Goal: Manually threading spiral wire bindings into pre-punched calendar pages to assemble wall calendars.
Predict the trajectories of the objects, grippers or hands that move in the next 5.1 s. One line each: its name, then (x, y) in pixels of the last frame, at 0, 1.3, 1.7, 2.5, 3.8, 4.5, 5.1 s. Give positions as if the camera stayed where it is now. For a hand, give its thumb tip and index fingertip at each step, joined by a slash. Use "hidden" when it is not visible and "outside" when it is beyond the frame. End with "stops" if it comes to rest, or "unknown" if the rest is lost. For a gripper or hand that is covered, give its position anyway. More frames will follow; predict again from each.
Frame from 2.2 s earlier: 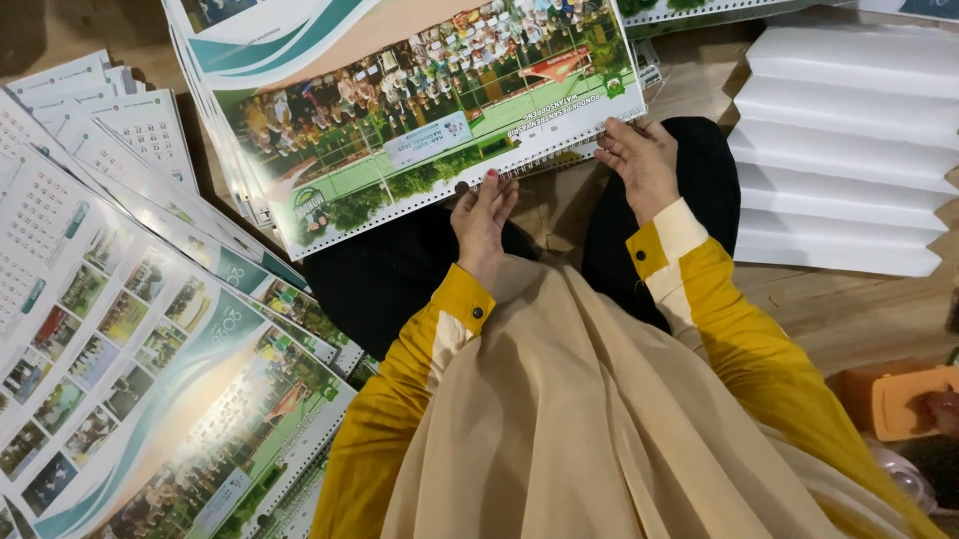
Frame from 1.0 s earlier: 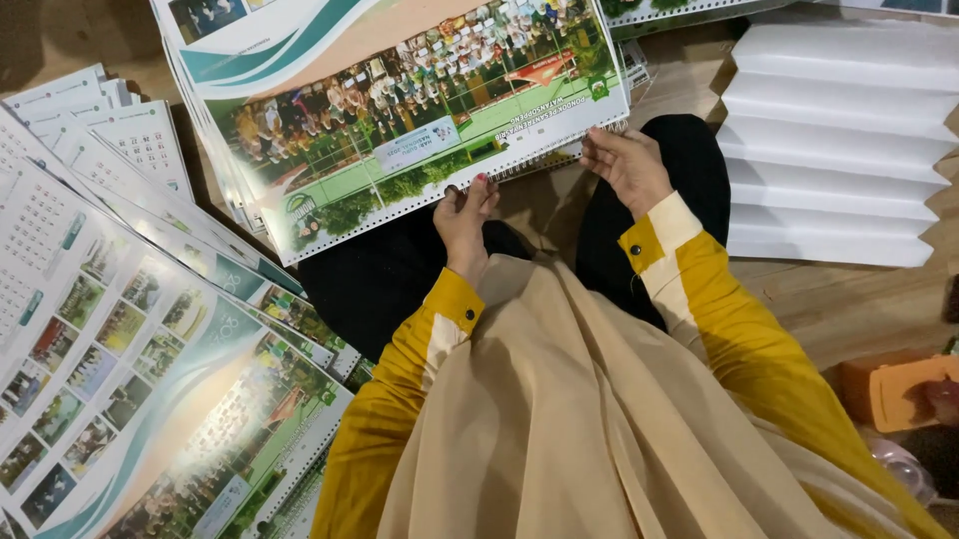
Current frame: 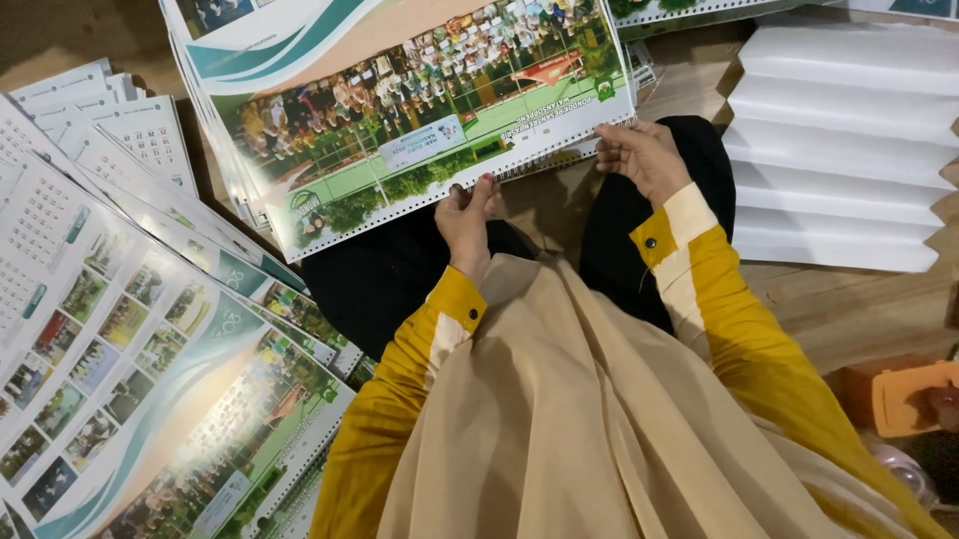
right hand: (596, 127)/(606, 133) (601, 130)/(613, 141) (602, 126)/(614, 135) (575, 140)/(591, 153) (610, 123)/(602, 132) (624, 123)/(624, 131) (624, 116)/(624, 134)

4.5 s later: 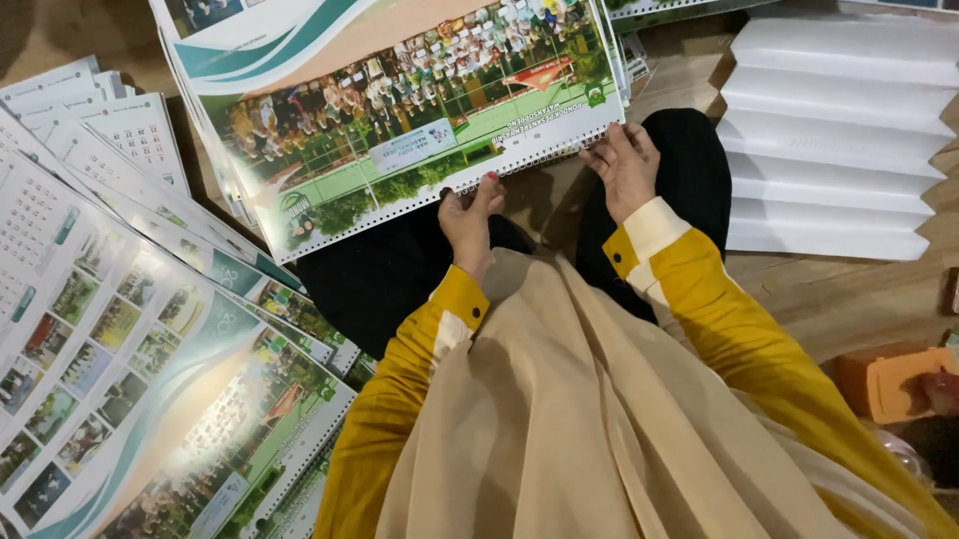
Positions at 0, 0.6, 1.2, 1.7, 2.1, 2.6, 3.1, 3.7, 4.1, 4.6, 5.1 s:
wall calendar with green photo cover: (393, 102) (393, 104) (396, 106) (382, 50) (400, 31) (446, 91) (451, 97) (459, 96) (447, 103) stops
white spiral binding wire: hidden hidden hidden hidden hidden hidden (799, 84) (437, 211) (458, 199) (407, 234) (416, 212)
left hand: (490, 175)/(480, 188) (489, 172)/(453, 195) (483, 177)/(465, 189) (379, 225)/(379, 227) (421, 201)/(427, 206) (372, 223)/(376, 222) (379, 222)/(385, 226) (391, 237)/(395, 236) (445, 255)/(417, 251) (397, 242)/(397, 227) (387, 222)/(394, 232)
right hand: (614, 122)/(615, 130) (614, 116)/(614, 133) (588, 128)/(602, 135) (624, 105)/(632, 113) (811, 145)/(813, 119) (790, 177)/(793, 158) (765, 84)/(753, 78) (478, 189)/(473, 172) (454, 191)/(453, 172) (454, 223)/(470, 249) (463, 190)/(470, 197)

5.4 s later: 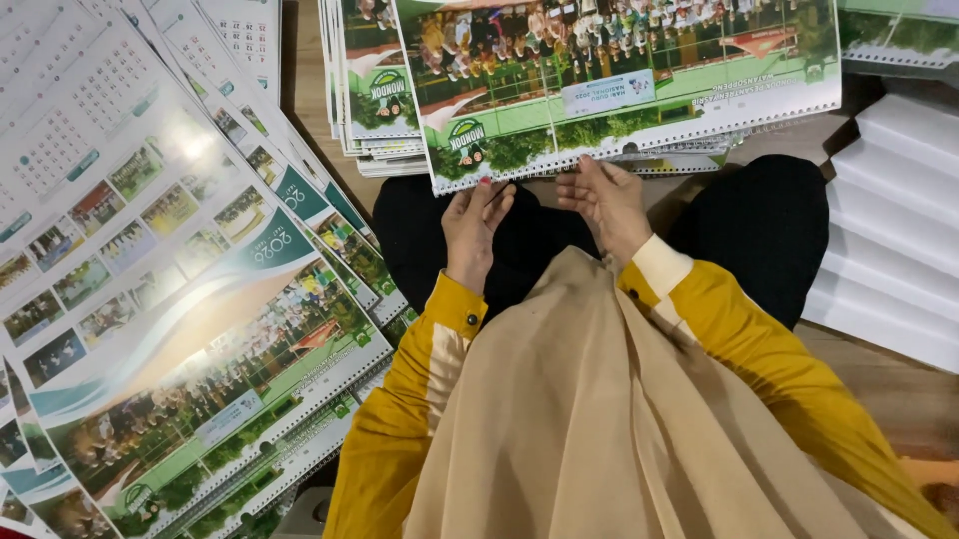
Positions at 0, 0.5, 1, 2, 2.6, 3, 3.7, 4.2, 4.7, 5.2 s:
wall calendar with green photo cover: (619, 72) (622, 70) (626, 73) (618, 71) (614, 71) (610, 72) (582, 77) (601, 79) (631, 80) (628, 80)
white spiral binding wire: (524, 177) (523, 174) (528, 176) (526, 176) (521, 176) (525, 181) (483, 182) (511, 182) (527, 187) (525, 189)
left hand: (487, 178)/(488, 190) (480, 180)/(478, 188) (490, 179)/(489, 186) (488, 177)/(480, 188) (475, 174)/(468, 188) (454, 176)/(451, 183) (401, 182)/(405, 195) (424, 188)/(426, 182) (445, 199)/(449, 191) (465, 210)/(448, 198)
right hand: (583, 156)/(577, 165) (578, 158)/(581, 171) (582, 159)/(585, 173) (585, 155)/(591, 169) (603, 148)/(607, 164) (619, 152)/(632, 157) (647, 145)/(641, 164) (605, 160)/(592, 177) (541, 167)/(548, 186) (543, 192)/(559, 198)

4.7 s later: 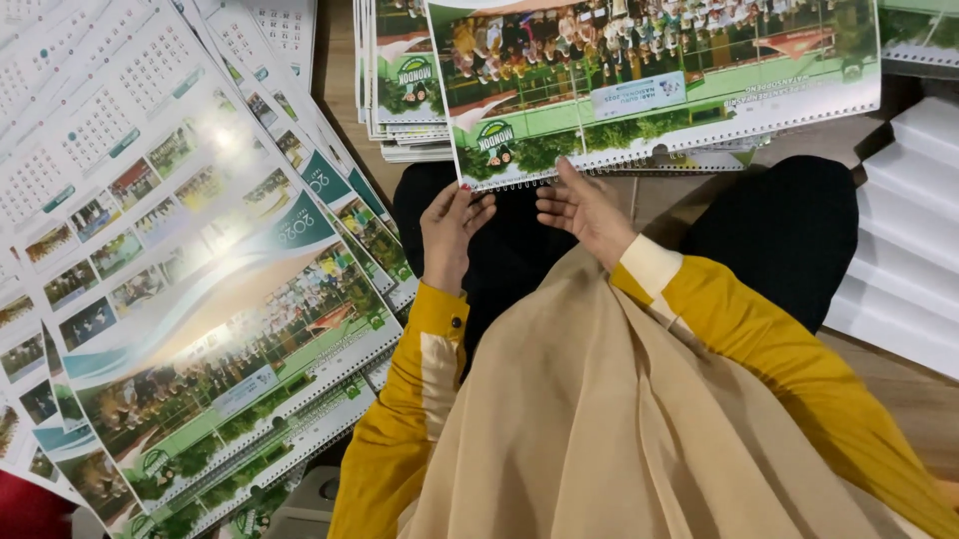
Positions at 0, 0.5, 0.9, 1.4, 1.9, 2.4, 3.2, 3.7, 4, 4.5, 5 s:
left hand: (465, 188)/(470, 182) (484, 201)/(468, 189) (481, 194)/(462, 185) (467, 191)/(466, 194) (460, 193)/(462, 187) (472, 191)/(465, 188) (469, 191)/(464, 185) (469, 186)/(465, 185) (477, 191)/(465, 185) (496, 185)/(492, 190) (531, 167)/(520, 183)
right hand: (561, 158)/(568, 179) (562, 185)/(578, 192) (553, 167)/(565, 186) (553, 169)/(564, 189) (552, 169)/(561, 187) (552, 168)/(561, 188) (558, 166)/(571, 184) (549, 174)/(563, 184) (549, 173)/(557, 182) (592, 155)/(595, 177) (653, 155)/(665, 170)

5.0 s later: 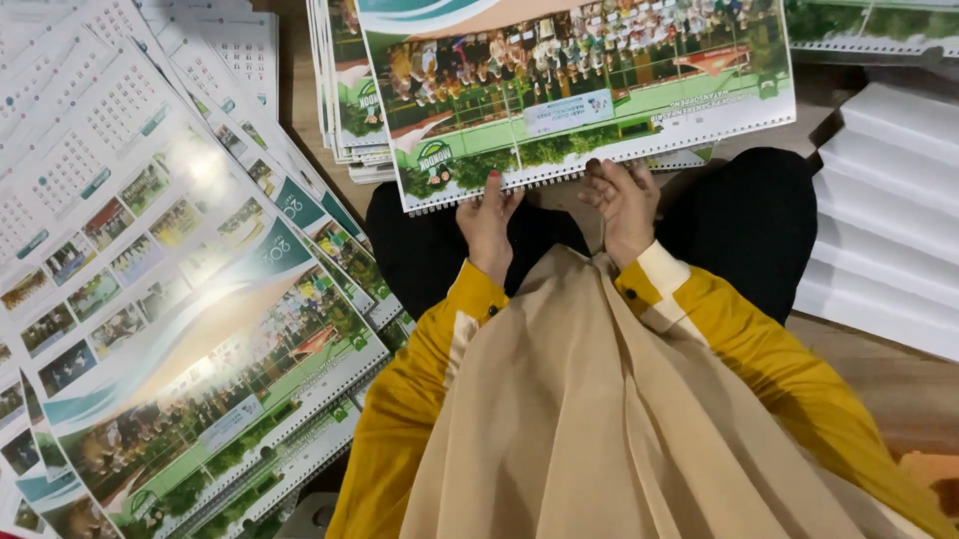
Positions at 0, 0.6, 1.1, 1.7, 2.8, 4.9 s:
wall calendar with green photo cover: (577, 82) (485, 52) (239, 212) (125, 282) (125, 282) (86, 281)
white spiral binding wire: (494, 195) (350, 210) (197, 462) hidden (292, 299) hidden
set of punched calendar pages: (354, 82) (354, 82) (354, 82) (354, 82) (531, 21) outside
left hand: (495, 178)/(487, 194) (389, 195)/(373, 196) (182, 403)/(176, 424) (355, 181)/(303, 168) (608, 140)/(620, 103) (168, 463)/(136, 477)
right hand: (608, 159)/(622, 171) (679, 161)/(669, 161) (724, 121)/(729, 97) (730, 117)/(742, 95) (727, 121)/(733, 111) (665, 121)/(665, 139)

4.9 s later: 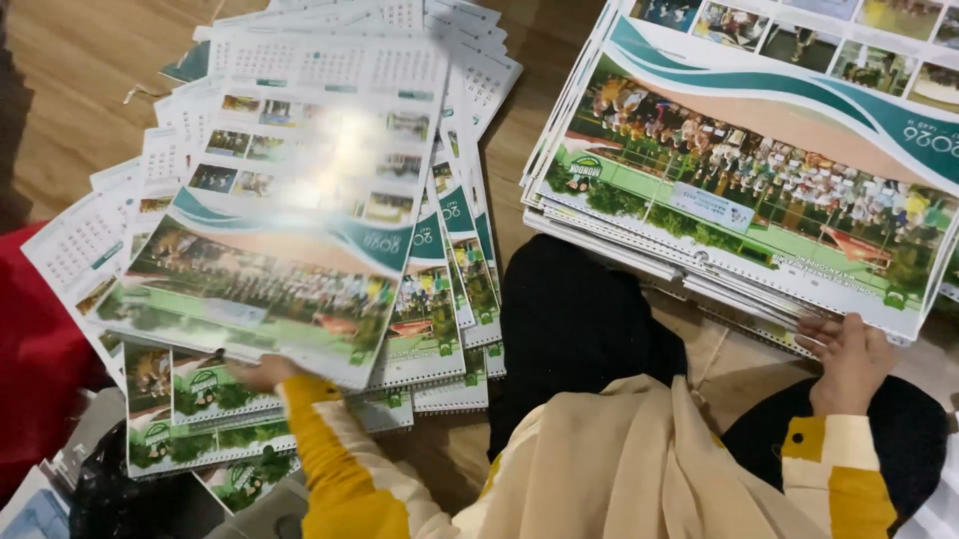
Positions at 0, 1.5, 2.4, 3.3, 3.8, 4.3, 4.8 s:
wall calendar with green photo cover: (300, 187) (562, 208) stops
set of punched calendar pages: (779, 127) (723, 157) (712, 154) (729, 99) (716, 98) (732, 144) (715, 71)
left hand: (260, 362)/(229, 358) (795, 285)/(815, 266) (816, 207)/(872, 199) (799, 121)/(813, 93) (793, 160)/(832, 155) (819, 259)/(830, 258) (781, 118)/(779, 82)
right hand: (851, 312)/(843, 327) (886, 323)/(867, 322) (906, 355)/(904, 340) (893, 346)/(900, 334) (921, 323)/(910, 322) outside/(925, 318) (892, 333)/(895, 333)

